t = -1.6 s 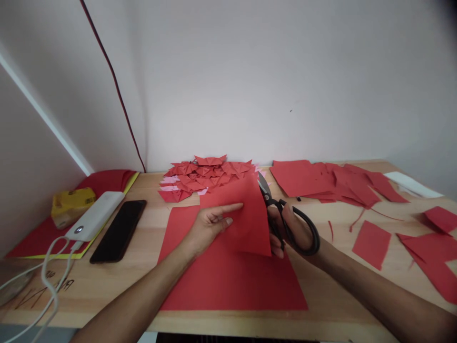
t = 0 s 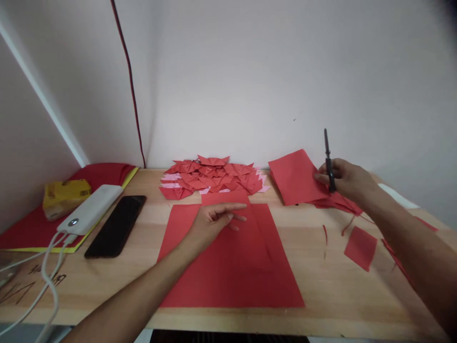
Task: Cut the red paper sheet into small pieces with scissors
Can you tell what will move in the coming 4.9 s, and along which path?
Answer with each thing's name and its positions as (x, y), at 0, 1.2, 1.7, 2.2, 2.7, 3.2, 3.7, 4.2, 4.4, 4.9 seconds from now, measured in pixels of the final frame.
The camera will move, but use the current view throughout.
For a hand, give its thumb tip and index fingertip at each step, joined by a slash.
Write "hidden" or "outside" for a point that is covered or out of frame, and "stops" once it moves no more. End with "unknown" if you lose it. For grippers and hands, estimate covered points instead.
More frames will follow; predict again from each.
black-handled scissors: (329, 167) (291, 227) stops
red paper sheet: (230, 236) (230, 236) (223, 234) (228, 228) (246, 208) stops
left hand: (236, 214)/(243, 207) (209, 212)/(208, 190) (207, 196)/(207, 200) (205, 191)/(202, 193) (218, 200)/(218, 190) (218, 200)/(226, 189) (223, 201)/(228, 190) stops
right hand: (316, 175)/(321, 173) (297, 220)/(297, 218) (262, 206)/(257, 198) (263, 230)/(240, 224) (259, 214)/(270, 231) (259, 211)/(267, 226) (259, 211)/(265, 224) (259, 211)/(266, 225) (259, 211)/(266, 225) (266, 201)/(260, 200)

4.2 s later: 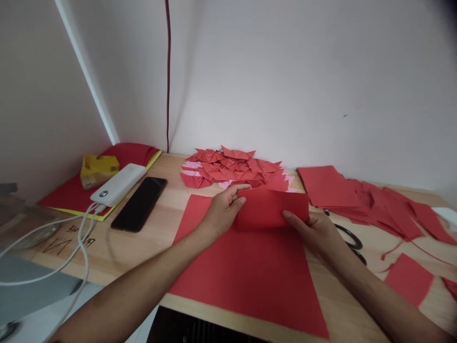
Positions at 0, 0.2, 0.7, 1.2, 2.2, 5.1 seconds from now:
red paper sheet: (271, 209) (271, 209) (271, 208) (274, 210) (279, 214) (226, 177)
left hand: (246, 200)/(252, 188) (245, 199)/(253, 189) (248, 197)/(255, 189) (252, 200)/(259, 190) (250, 206)/(260, 192) (217, 179)/(218, 169)
right hand: (284, 213)/(289, 230) (284, 214)/(289, 230) (296, 204)/(286, 202) (299, 202)/(296, 210) (305, 202)/(303, 205) unknown

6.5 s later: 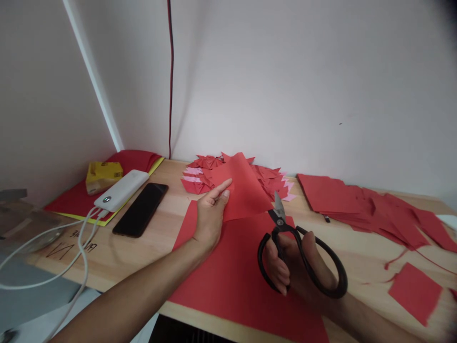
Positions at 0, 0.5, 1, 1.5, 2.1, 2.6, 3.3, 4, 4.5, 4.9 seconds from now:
black-handled scissors: (289, 238) (288, 237) (289, 235) (291, 234) (291, 235) (294, 233) stops
red paper sheet: (241, 189) (241, 189) (243, 192) (245, 192) (244, 191) (248, 195) (247, 194) (253, 197) stops
left hand: (230, 192)/(228, 180) (229, 191)/(227, 180) (232, 194)/(232, 183) (234, 195)/(234, 183) (233, 194)/(233, 182) (238, 197)/(239, 185) (236, 195)/(236, 183) (241, 200)/(244, 188) stops
right hand: (308, 229)/(274, 259) (295, 229)/(279, 260) (307, 226)/(270, 255) (306, 225)/(278, 257) (305, 227)/(279, 258) (313, 225)/(278, 255) (304, 223)/(285, 258) (315, 226)/(280, 255) (306, 221)/(286, 254) (314, 222)/(278, 253)

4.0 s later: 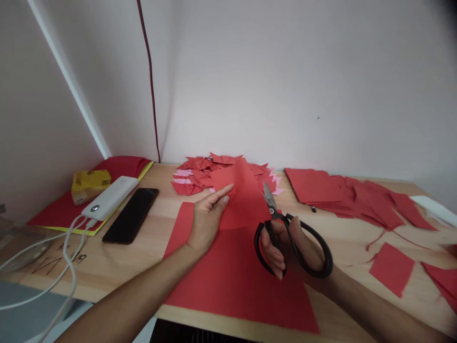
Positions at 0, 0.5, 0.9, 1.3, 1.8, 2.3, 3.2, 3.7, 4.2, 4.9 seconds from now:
red paper sheet: (240, 194) (237, 193) (239, 194) (242, 196) (240, 194) (243, 196) (245, 198) (247, 200) stops
left hand: (228, 197)/(231, 186) (226, 195)/(227, 183) (227, 196)/(228, 184) (230, 199)/(233, 187) (229, 197)/(231, 185) (230, 198)/(233, 187) (233, 200)/(235, 189) (234, 201)/(236, 190) stops
right hand: (294, 216)/(266, 247) (288, 213)/(272, 246) (294, 213)/(265, 245) (295, 211)/(268, 245) (291, 210)/(273, 244) (297, 211)/(269, 244) (291, 211)/(274, 244) (299, 210)/(271, 245) (295, 213)/(272, 245) (291, 222)/(266, 254)

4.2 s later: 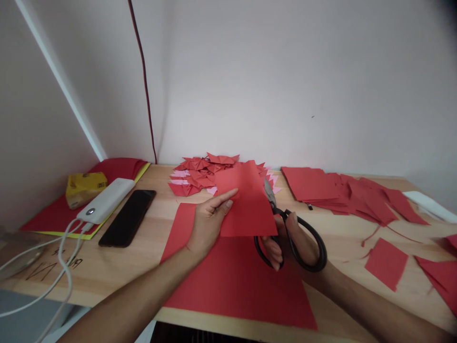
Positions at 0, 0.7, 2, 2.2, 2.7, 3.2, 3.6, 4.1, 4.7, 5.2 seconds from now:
black-handled scissors: (281, 219) (280, 226) (276, 228) (277, 226) (281, 227) (280, 225) (282, 223) (284, 222) (289, 215) (290, 216)
red paper sheet: (245, 200) (243, 201) (242, 201) (244, 200) (244, 201) (244, 201) (247, 204) (247, 204) (251, 207) (251, 207)
left hand: (232, 202)/(234, 190) (234, 202)/(234, 191) (235, 205)/(236, 198) (234, 205)/(236, 197) (233, 204)/(236, 196) (232, 203)/(237, 196) (235, 207)/(241, 199) (236, 207)/(241, 199) (239, 209)/(244, 203) (240, 210)/(246, 204)
right hand: (291, 212)/(270, 244) (287, 220)/(264, 253) (279, 226)/(263, 254) (281, 224)/(265, 254) (285, 224)/(274, 260) (284, 220)/(272, 253) (289, 219)/(269, 248) (289, 217)/(276, 251) (302, 208)/(273, 244) (296, 210)/(278, 245)

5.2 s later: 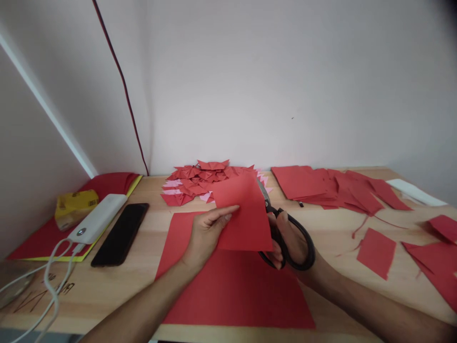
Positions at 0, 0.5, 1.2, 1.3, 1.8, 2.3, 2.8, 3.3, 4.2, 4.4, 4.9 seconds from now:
black-handled scissors: (276, 217) (274, 216) (275, 217) (277, 216) (278, 216) (275, 215) (280, 214) (281, 214) (297, 191) (294, 193) (291, 195)
red paper sheet: (241, 212) (238, 210) (241, 212) (241, 213) (242, 213) (240, 211) (244, 217) (245, 217) (256, 224) (257, 232) (254, 231)
left hand: (231, 216)/(236, 208) (231, 217)/(238, 210) (232, 218)/(240, 212) (232, 218)/(239, 211) (232, 218)/(239, 211) (231, 219)/(239, 212) (232, 220)/(241, 214) (233, 219)/(242, 214) (235, 227)/(250, 224) (238, 227)/(252, 222) (235, 219)/(230, 205)
right hand: (281, 211)/(268, 247) (282, 208)/(258, 237) (278, 212)/(259, 237) (281, 211)/(262, 237) (281, 208)/(263, 237) (280, 209)/(257, 235) (283, 206)/(263, 241) (285, 206)/(270, 241) (276, 201)/(286, 201) (272, 203)/(287, 207) (270, 204)/(286, 209)

